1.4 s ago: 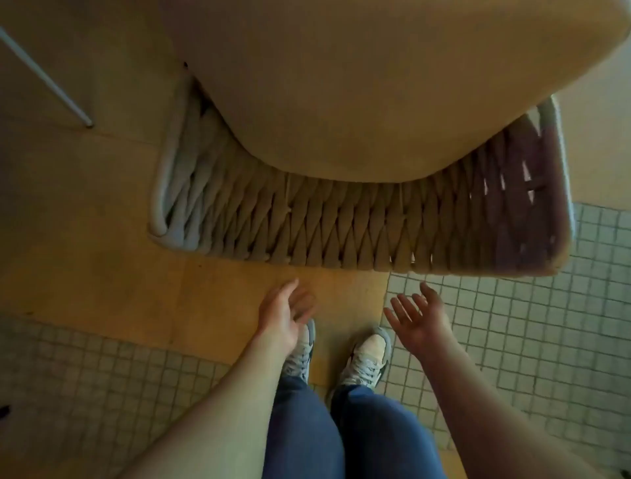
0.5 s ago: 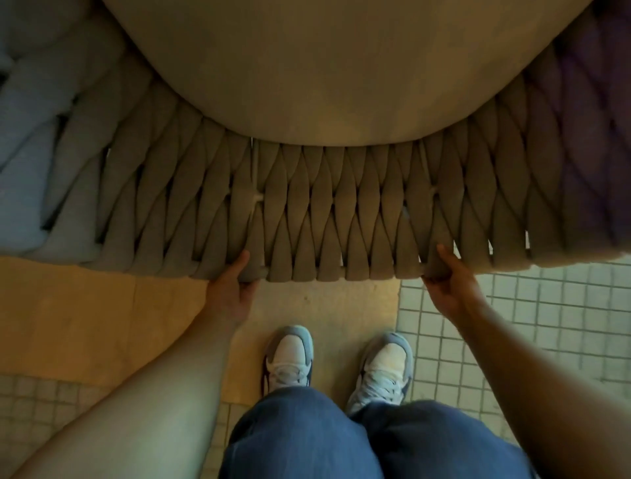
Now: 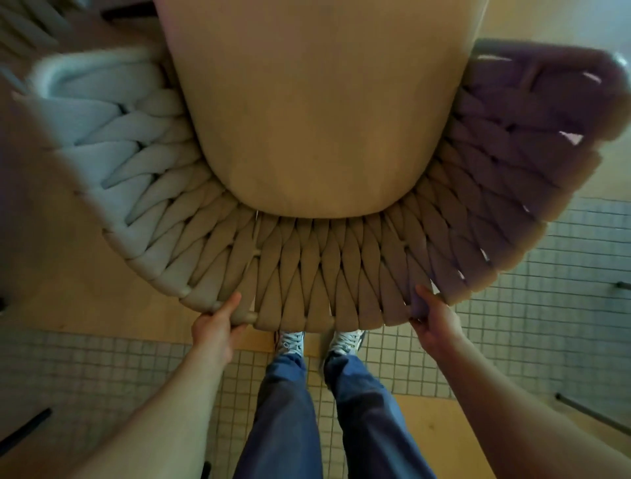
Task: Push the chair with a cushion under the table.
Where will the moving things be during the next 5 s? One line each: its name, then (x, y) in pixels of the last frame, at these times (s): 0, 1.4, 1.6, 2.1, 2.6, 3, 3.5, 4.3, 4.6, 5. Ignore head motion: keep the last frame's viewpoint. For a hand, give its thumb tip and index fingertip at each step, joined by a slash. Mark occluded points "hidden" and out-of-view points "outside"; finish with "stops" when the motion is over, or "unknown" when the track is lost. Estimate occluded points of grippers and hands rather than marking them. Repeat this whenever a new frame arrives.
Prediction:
woven grey chair with cushion: (320, 188) (322, 78) (324, 80) (321, 91) (326, 90) (334, 78) (334, 66) (319, 43) (322, 39) (315, 32)
left hand: (241, 295)/(231, 296) (198, 132)/(179, 169) (160, 87)/(107, 114) outside (112, 4)/outside (121, 39)/(73, 25) (128, 92)/(77, 92) (101, 42)/(57, 66) (95, 32)/(54, 53) (78, 6)/(47, 33)
right hand: (412, 287)/(419, 287) (483, 107)/(504, 132) (512, 66)/(584, 59) outside outside outside outside outside outside outside

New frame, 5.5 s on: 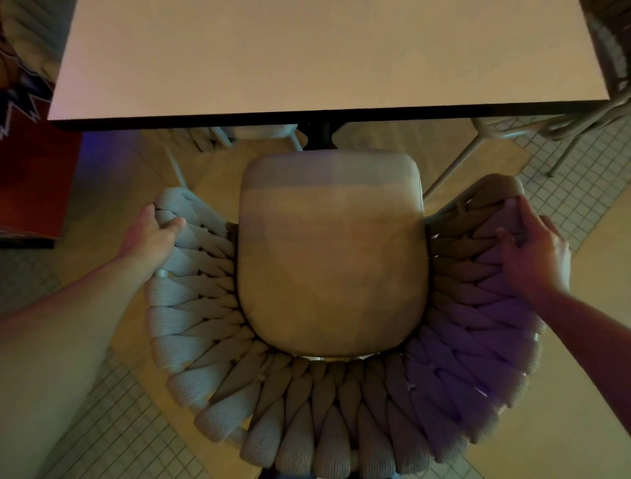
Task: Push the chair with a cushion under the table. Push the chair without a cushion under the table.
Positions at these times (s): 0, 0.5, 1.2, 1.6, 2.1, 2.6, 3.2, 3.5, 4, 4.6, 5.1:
woven grey chair with cushion: (333, 301) (333, 304) (328, 310) (328, 309) (545, 128) stops
woven chair with bare slatted seat: (603, 84) (603, 84) (603, 84) (603, 84) (603, 84) (603, 84) (603, 84) (603, 84) (603, 84) (603, 84) (600, 28)
left hand: (184, 216)/(163, 209) (184, 216)/(163, 213) (174, 238)/(152, 234) (175, 259)/(146, 241) (526, 304)/(495, 287) outside outside outside outside outside outside
right hand: (500, 230)/(523, 196) (499, 231)/(521, 197) (492, 237)/(512, 203) (500, 267)/(532, 238) outside outside outside outside outside outside outside

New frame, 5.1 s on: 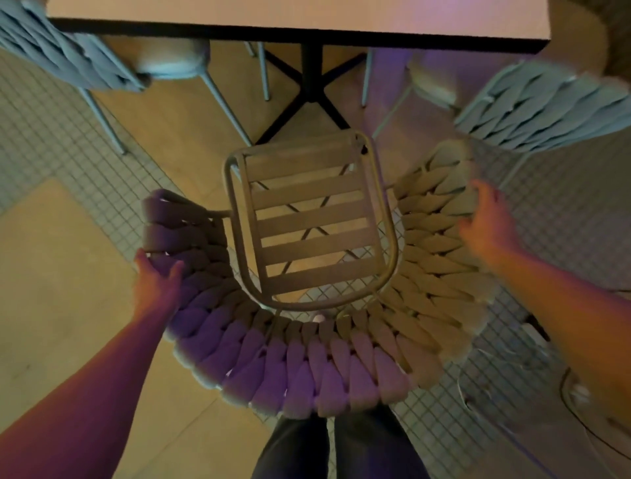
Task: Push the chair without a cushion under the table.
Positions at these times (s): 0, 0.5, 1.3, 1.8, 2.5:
woven chair with bare slatted seat: (315, 267) (313, 257) (306, 228) (302, 219) (301, 220)
left hand: (180, 264)/(148, 256) (173, 239)/(152, 236) (167, 195)/(142, 188) (164, 180)/(141, 174) (163, 179)/(139, 176)
right hand: (462, 221)/(472, 183) (462, 225)/(471, 193) (452, 197)/(463, 165) (444, 192)/(456, 159) (443, 194)/(457, 159)

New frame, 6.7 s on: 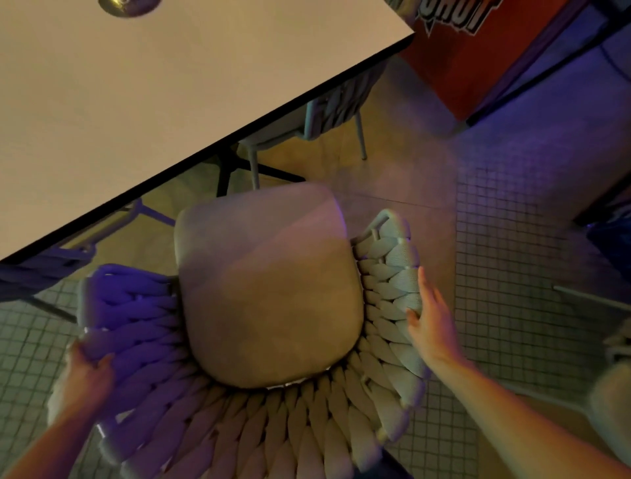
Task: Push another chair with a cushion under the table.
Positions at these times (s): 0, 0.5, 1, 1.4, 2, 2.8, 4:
woven grey chair with cushion: (268, 331) (292, 316) (325, 298) (322, 287) (316, 274) (312, 276) (316, 282)
left hand: (109, 359)/(86, 352) (152, 380)/(129, 377) (180, 354)/(146, 348) (179, 340)/(140, 329) (175, 316)/(136, 308) (174, 326)/(137, 317) (189, 314)/(148, 307)
right hand: (406, 308)/(423, 265) (424, 264)/(429, 221) (427, 224)/(435, 179) (428, 212)/(424, 172) (420, 194)/(414, 154) (417, 196)/(412, 156) (407, 198)/(414, 164)

